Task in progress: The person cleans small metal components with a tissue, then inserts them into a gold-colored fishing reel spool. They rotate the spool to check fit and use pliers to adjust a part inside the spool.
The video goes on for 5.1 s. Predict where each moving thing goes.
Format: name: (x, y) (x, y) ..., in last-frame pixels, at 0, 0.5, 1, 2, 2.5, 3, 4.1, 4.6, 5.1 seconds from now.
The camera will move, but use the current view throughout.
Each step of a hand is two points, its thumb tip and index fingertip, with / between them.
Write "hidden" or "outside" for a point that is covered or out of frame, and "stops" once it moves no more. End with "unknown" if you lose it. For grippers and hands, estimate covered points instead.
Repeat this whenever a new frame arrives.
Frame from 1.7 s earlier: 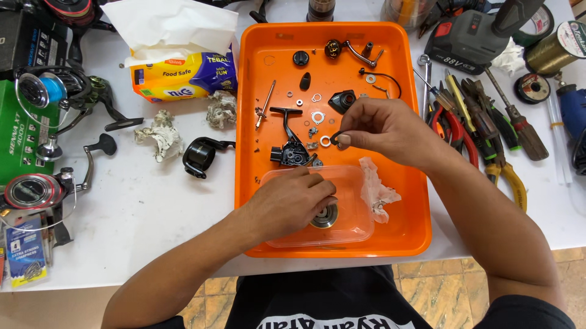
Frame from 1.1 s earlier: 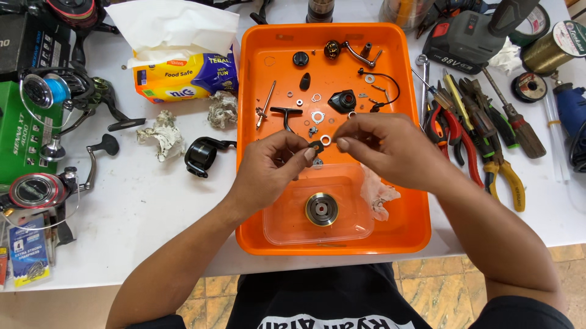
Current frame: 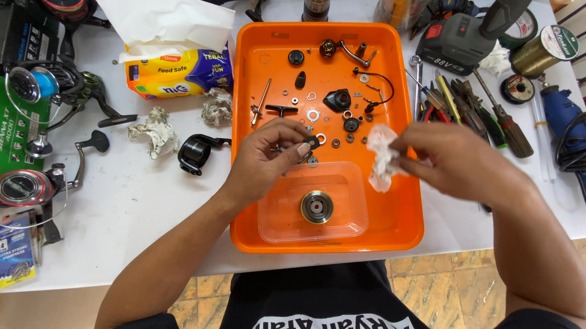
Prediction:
small black washer: (311, 143) (299, 129) (284, 121) (282, 118) (262, 103) (259, 109) (290, 163) (301, 137) hidden
stained white tissue: (383, 157) (314, 128) (306, 124) (304, 127) (305, 99) (311, 107) (321, 153) (318, 135) (308, 150)
left hand: (307, 146)/(307, 144) (295, 136)/(293, 133) (279, 127)/(280, 126) (278, 125)/(276, 123) (258, 111)/(258, 109) (256, 119)/(254, 117) (286, 166)/(287, 164) (297, 143)/(295, 140) (303, 147)/(302, 144)
right hand: (398, 161)/(391, 161) (346, 92)/(314, 105) (332, 113)/(317, 105) (324, 123)/(326, 114) (356, 86)/(354, 79) (349, 106)/(350, 97) (339, 133)/(323, 109) (329, 139)/(328, 121) (307, 150)/(302, 133)

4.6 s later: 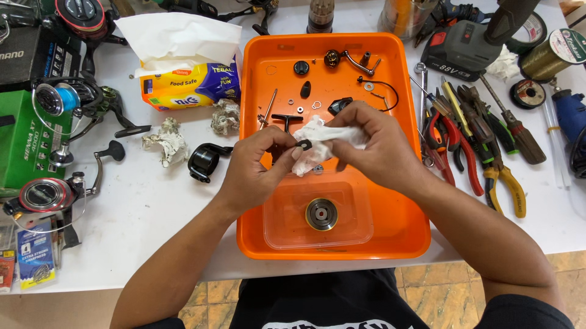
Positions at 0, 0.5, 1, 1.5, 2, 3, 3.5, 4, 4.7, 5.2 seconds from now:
stained white tissue: (320, 143) (310, 158) (313, 149) (309, 158) (301, 136) (308, 153) (305, 157) stops
left hand: (300, 151)/(298, 149) (306, 155)/(305, 153) (308, 155)/(306, 147) (309, 154)/(307, 144) (291, 145)/(296, 146) (303, 157)/(301, 153) (307, 156)/(306, 148) (313, 161)/(303, 151) (306, 161)/(302, 165) (308, 160)/(301, 166)
right hand: (332, 147)/(331, 130) (310, 158)/(305, 141) (319, 149)/(313, 143) (318, 149)/(309, 144) (316, 151)/(307, 124) (316, 153)/(312, 139) (315, 153)/(310, 152) (316, 156)/(312, 157) (314, 157)/(314, 162) (314, 162)/(314, 167)

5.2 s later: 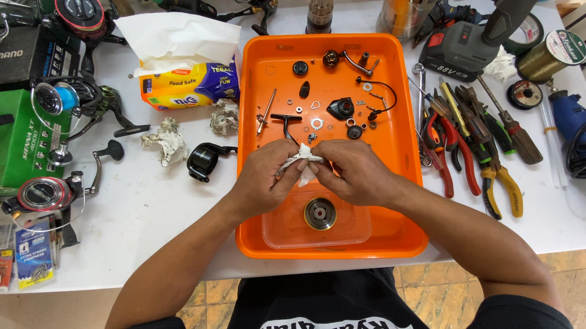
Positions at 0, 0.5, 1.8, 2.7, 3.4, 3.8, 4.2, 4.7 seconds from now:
left hand: (307, 159)/(301, 166) (311, 167)/(302, 166) (309, 160)/(300, 167) (308, 161)/(305, 164) (312, 169)/(301, 175) (295, 159)/(301, 163) (305, 156)/(308, 153) (305, 158)/(298, 143)
right hand: (313, 161)/(313, 167) (312, 157)/(312, 164) (313, 168)/(310, 170) (313, 156)/(308, 162) (310, 159)/(314, 163) (312, 157)/(317, 153) (300, 176)/(317, 152) (309, 158)/(309, 150)

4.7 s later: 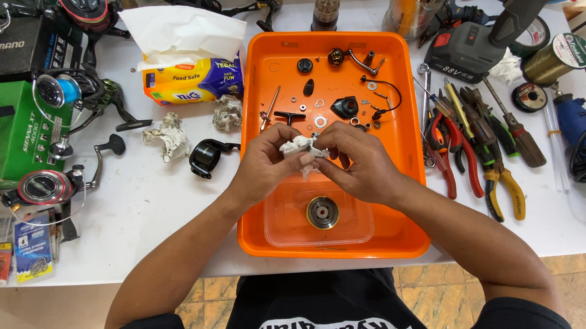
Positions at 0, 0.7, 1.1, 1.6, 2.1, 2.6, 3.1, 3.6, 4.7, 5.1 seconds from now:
small black washer: hidden (301, 139) (314, 134) (332, 127) (326, 153) (323, 139) hidden hidden (318, 146) (319, 147)
stained white tissue: (303, 151) (307, 145) (308, 150) (309, 145) (310, 141) (316, 147) (309, 147) (314, 150) (311, 147) (315, 151)
left hand: (309, 156)/(303, 142) (296, 137)/(295, 135) (310, 151)/(307, 145) (297, 142)/(291, 129) (309, 166)/(305, 129) (305, 166)/(315, 136) (307, 150)/(306, 145) (312, 157)/(313, 150) (312, 156)/(311, 134) (314, 160)/(310, 139)
right hand: (314, 157)/(314, 149) (349, 127)/(340, 108) (318, 148)/(319, 141) (339, 124)/(339, 124) (328, 151)/(327, 152) (327, 139)/(330, 136) (314, 168)/(316, 123) (325, 153)/(322, 145) (324, 149)/(317, 140) (328, 143)/(320, 137)

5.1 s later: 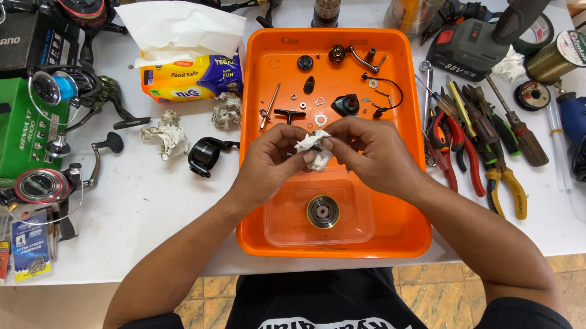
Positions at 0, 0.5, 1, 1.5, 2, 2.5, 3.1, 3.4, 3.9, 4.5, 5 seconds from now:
gold fishing reel spool: (322, 211) (322, 211) (322, 211) (322, 211) (322, 212) (320, 209) (322, 207) (322, 201) (330, 176) (334, 166) (339, 160)
small black washer: (320, 145) (315, 147) (329, 159) (331, 177) hidden hidden hidden hidden (338, 141) (345, 133) (352, 126)
stained white tissue: (315, 149) (313, 144) (279, 149) (299, 197) hidden hidden hidden hidden (288, 186) (290, 178) (287, 179)
left hand: (315, 158)/(310, 137) (320, 159)/(312, 135) (290, 156)/(282, 148) (322, 247)/(320, 186) (319, 238)/(316, 196) (316, 231)/(315, 193) (317, 224)/(320, 188) (322, 216)/(320, 186) (327, 206)/(324, 153) (329, 201)/(315, 144) (327, 179)/(327, 164)
right hand: (329, 141)/(321, 135) (321, 147)/(321, 142) (339, 153)/(335, 154) (341, 172)/(341, 173) (329, 205)/(332, 208) (327, 204)/(337, 204) (329, 203)/(341, 205) (345, 209)/(342, 206) (346, 137)/(350, 145) (352, 131)/(352, 136) (364, 125)/(354, 130)

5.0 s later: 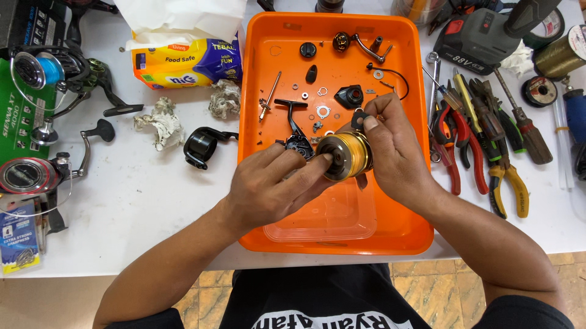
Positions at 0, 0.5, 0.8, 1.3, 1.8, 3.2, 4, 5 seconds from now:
gold fishing reel spool: (344, 154) (352, 150) (346, 159) (336, 166) (344, 153) (329, 150) (323, 143) (330, 148)
small black washer: (359, 119) (367, 116) (354, 124) (346, 134) (348, 121) (354, 130) (328, 153) (331, 156)
stained white tissue: (289, 174) (285, 175) (282, 176) (292, 173) (272, 156) (296, 166) (298, 164) (301, 169)
left hand: (331, 174)/(332, 159) (318, 165)/(331, 147) (317, 163)/(306, 160) (320, 164)/(310, 158) (304, 143)/(307, 137) (337, 175)/(328, 120) (332, 167)/(328, 124) (335, 175)/(331, 129)
right hand: (371, 118)/(360, 123) (379, 118)/(367, 121) (367, 124)/(354, 126) (362, 130)/(353, 133) (359, 122)/(348, 125) (366, 127)/(365, 123) (336, 151)/(340, 148) (339, 150)/(357, 131)

